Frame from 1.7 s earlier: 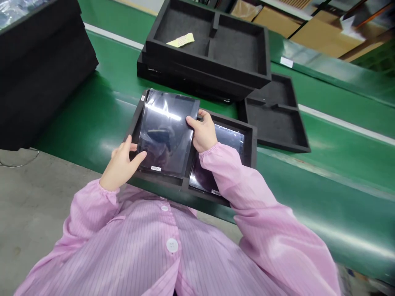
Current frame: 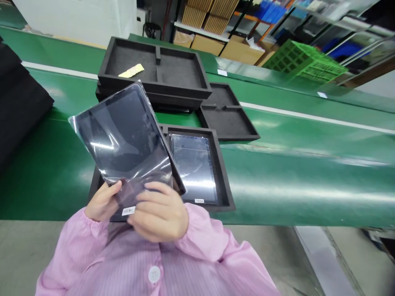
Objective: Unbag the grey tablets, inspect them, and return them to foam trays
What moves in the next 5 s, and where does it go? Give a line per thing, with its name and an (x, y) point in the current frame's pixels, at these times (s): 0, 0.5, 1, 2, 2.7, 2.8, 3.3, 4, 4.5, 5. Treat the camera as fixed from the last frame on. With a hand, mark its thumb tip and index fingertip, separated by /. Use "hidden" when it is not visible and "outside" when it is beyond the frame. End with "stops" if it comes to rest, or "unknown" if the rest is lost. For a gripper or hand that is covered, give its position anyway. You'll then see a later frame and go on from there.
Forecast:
grey tablet: (125, 144) (139, 145) (141, 161) (159, 186) (164, 195) (175, 223) (147, 172) (141, 216) (129, 206) (65, 194)
left hand: (122, 181)/(124, 179) (135, 181)/(138, 171) (137, 165)/(139, 154) (149, 185)/(146, 158) (151, 190)/(146, 157) (148, 194)/(141, 159) (123, 203)/(120, 192) (121, 241)/(121, 215) (102, 224)/(98, 203) (6, 179)/(45, 182)
right hand: (131, 217)/(133, 219) (165, 185)/(157, 165) (148, 189)/(145, 172) (163, 197)/(168, 123) (179, 187)/(168, 141) (180, 173)/(173, 133) (181, 153)/(232, 108) (171, 207)/(170, 203) (155, 210)/(157, 201) (135, 189)/(127, 183)

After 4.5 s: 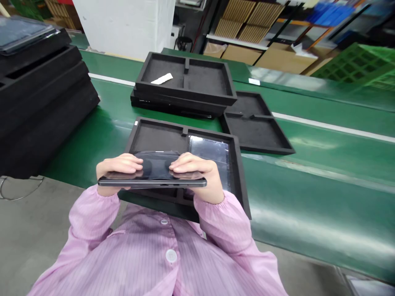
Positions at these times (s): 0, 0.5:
grey tablet: (153, 173) (110, 159)
left hand: (130, 185)/(128, 172) (78, 143)/(94, 153)
right hand: (171, 180)/(174, 171) (156, 167)/(151, 160)

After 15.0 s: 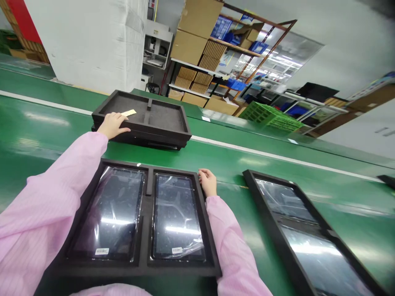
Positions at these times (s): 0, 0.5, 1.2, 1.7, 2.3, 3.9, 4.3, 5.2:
black foam tray: (145, 215) (145, 213) (147, 207) stops
clear plastic film: (112, 212) (112, 212) (115, 205) (152, 248) (163, 254) (40, 264) (101, 216) (119, 199)
left hand: (130, 130)/(128, 123) (112, 172)/(113, 156) (129, 262)/(137, 244) (132, 260)/(142, 242) (133, 264)/(141, 243) (83, 243)/(89, 232) (110, 246)/(117, 231) (158, 262)/(158, 247)
right hand: (199, 169)/(198, 170) (198, 168)/(197, 170) (139, 174)/(139, 174) (172, 214)/(179, 215) (183, 219)/(179, 211) unknown

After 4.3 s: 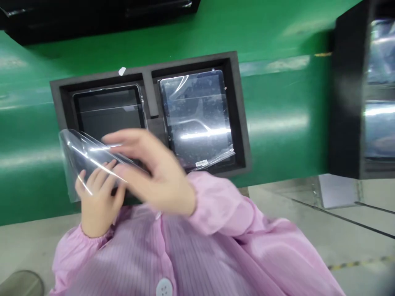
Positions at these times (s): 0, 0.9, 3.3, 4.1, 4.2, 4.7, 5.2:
grey tablet: (110, 123) (110, 123) (126, 133) (97, 160) (95, 158) (34, 178) hidden
grey tablet: (197, 120) (197, 120) (188, 119) (204, 117) (197, 104) (111, 137) (89, 103)
clear plastic film: (96, 164) (110, 138) (108, 132) (111, 146) (111, 145) hidden hidden
clear plastic film: (197, 120) (195, 128) (187, 119) (203, 114) (197, 104) (113, 136) (92, 103)
left hand: (128, 179)/(129, 167) (181, 183)/(178, 169) (122, 160)/(82, 132) (99, 149)/(104, 146) (98, 147)/(104, 144) (65, 144)/(85, 141) (59, 144)/(56, 130)
right hand: (113, 174)/(99, 145) (213, 101)/(211, 104) (224, 150)/(229, 132) (236, 129)/(229, 122) (229, 129)/(222, 116) (122, 144)/(127, 135) (74, 110)/(95, 90)

